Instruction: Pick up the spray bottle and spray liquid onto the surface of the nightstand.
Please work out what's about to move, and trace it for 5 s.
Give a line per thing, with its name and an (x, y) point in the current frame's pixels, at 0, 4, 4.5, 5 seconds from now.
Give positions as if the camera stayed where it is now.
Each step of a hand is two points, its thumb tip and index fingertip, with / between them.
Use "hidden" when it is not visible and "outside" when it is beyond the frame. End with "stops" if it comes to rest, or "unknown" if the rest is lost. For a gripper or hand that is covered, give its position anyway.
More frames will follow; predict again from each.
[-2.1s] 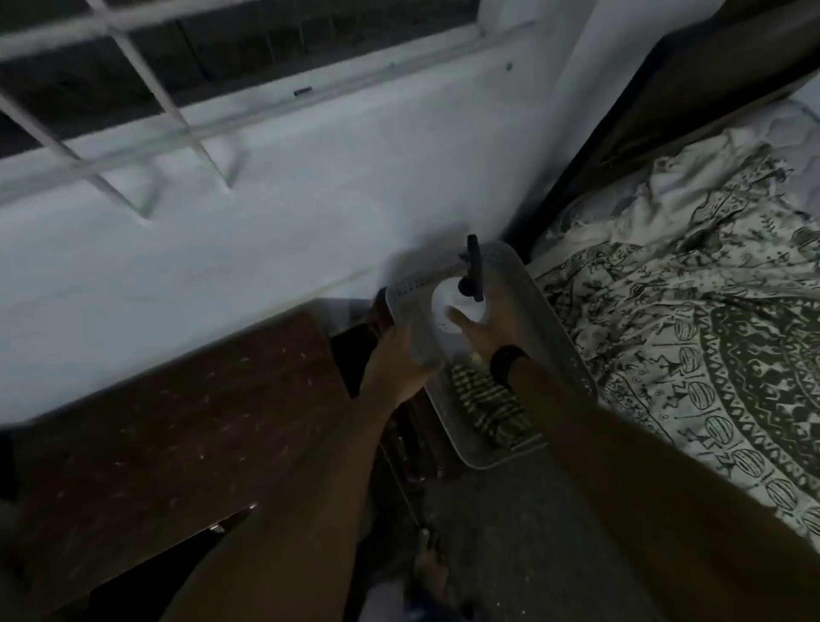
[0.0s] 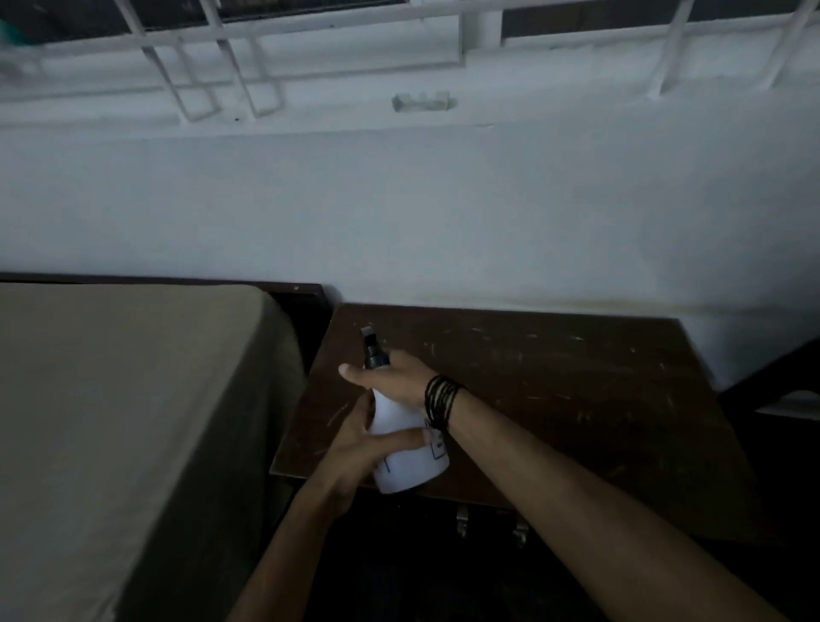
white spray bottle with black trigger: (402, 427) (395, 494) (466, 555) (635, 607)
left hand: (424, 434)/(400, 401) (420, 497)/(363, 445) (503, 590)/(440, 487) outside/(599, 516)
right hand: (335, 363)/(363, 370) (333, 446)/(346, 453) (397, 487)/(408, 494) (552, 501)/(566, 509)

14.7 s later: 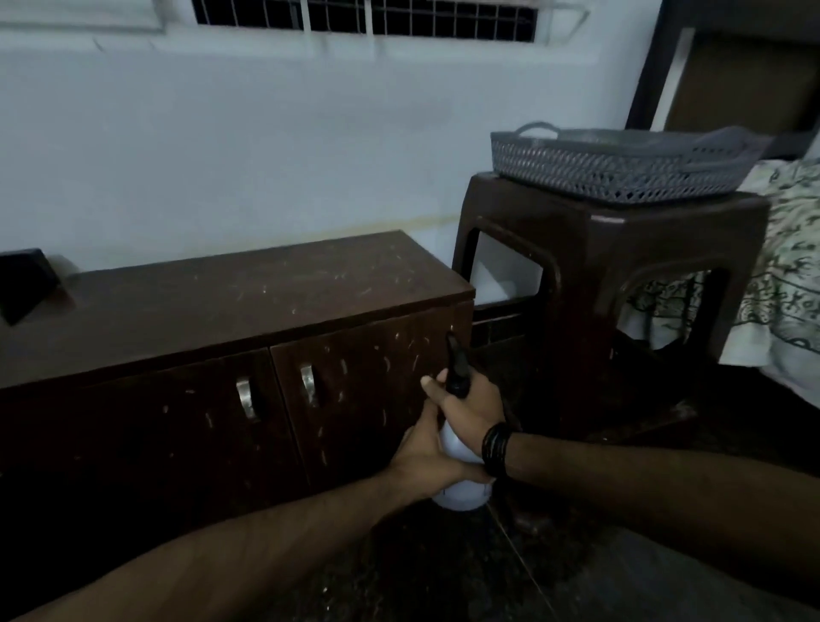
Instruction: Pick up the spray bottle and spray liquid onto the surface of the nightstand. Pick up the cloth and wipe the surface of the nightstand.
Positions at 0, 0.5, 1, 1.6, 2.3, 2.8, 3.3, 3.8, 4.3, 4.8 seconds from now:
white spray bottle with black trigger: hidden hidden hidden (578, 111) (576, 90) (561, 57) (561, 57) hidden hidden hidden
green and beige checked cloth: hidden hidden (633, 155) (633, 155) (628, 168) outside (345, 93) (224, 153) (149, 174) (147, 226)

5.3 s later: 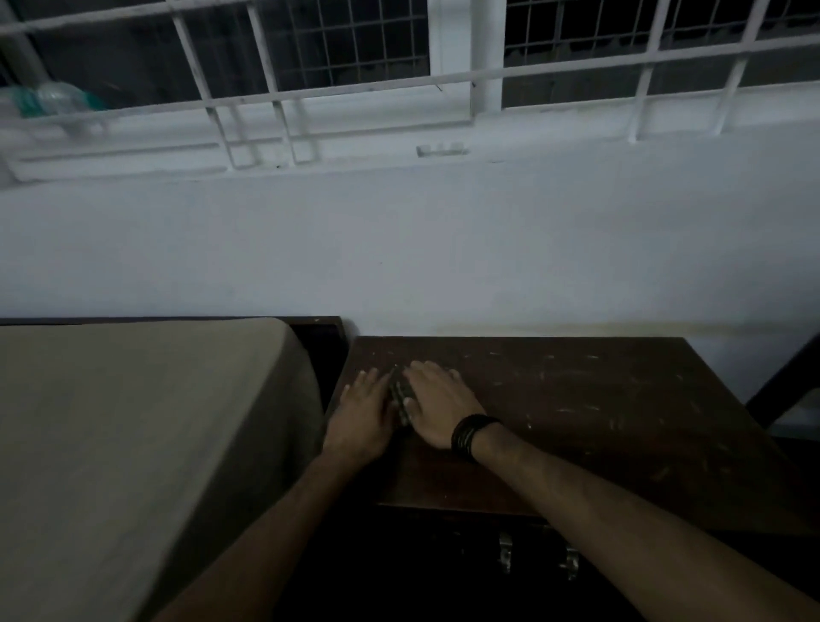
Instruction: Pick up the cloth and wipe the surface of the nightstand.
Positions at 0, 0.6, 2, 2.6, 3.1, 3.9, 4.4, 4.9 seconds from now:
green and beige checked cloth: (400, 399) (385, 373) (390, 360) (391, 353) (392, 393) (384, 350) (372, 372) (369, 349)
left hand: (391, 399)/(384, 368) (381, 378)/(365, 354) (387, 367)/(377, 346) (385, 359)/(379, 338) (385, 403)/(377, 375) (377, 358)/(370, 338) (367, 380)/(360, 359) (363, 358)/(357, 339)
right hand: (408, 394)/(409, 371) (391, 377)/(396, 350) (395, 365)/(399, 341) (395, 360)/(402, 338) (395, 401)/(400, 372) (386, 357)/(394, 335) (375, 378)/(379, 352) (373, 357)/(377, 334)

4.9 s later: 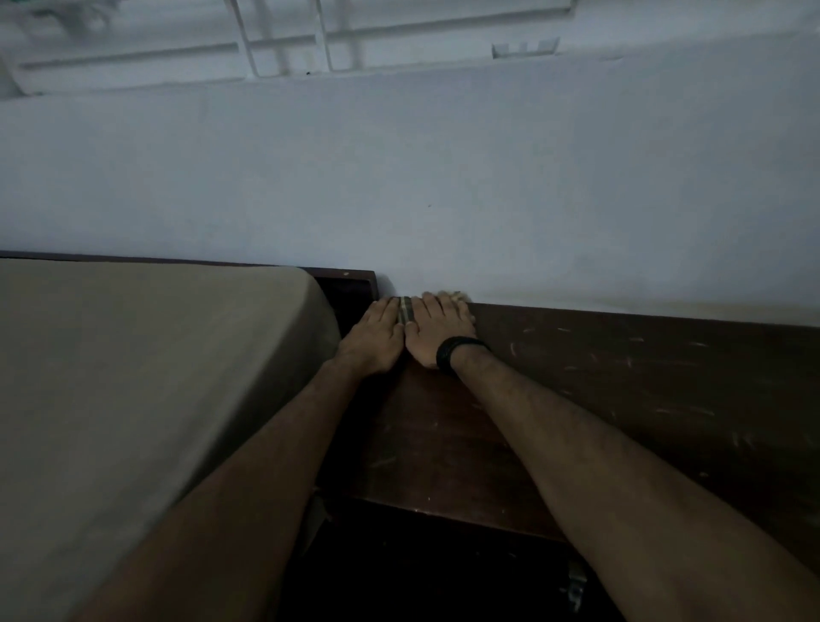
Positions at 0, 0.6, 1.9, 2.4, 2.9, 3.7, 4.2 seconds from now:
green and beige checked cloth: (406, 312) (391, 363) (396, 370) (437, 465) (446, 410) (427, 367) (472, 357)
left hand: (398, 322)/(392, 299) (382, 376)/(374, 346) (390, 383)/(373, 350) (440, 507)/(417, 427) (446, 428)/(426, 381) (427, 380)/(407, 349) (469, 371)/(451, 337)
right hand: (410, 321)/(417, 296) (397, 374)/(405, 340) (402, 382)/(408, 347) (454, 498)/(444, 432) (455, 422)/(454, 376) (438, 375)/(436, 340) (481, 368)/(482, 334)

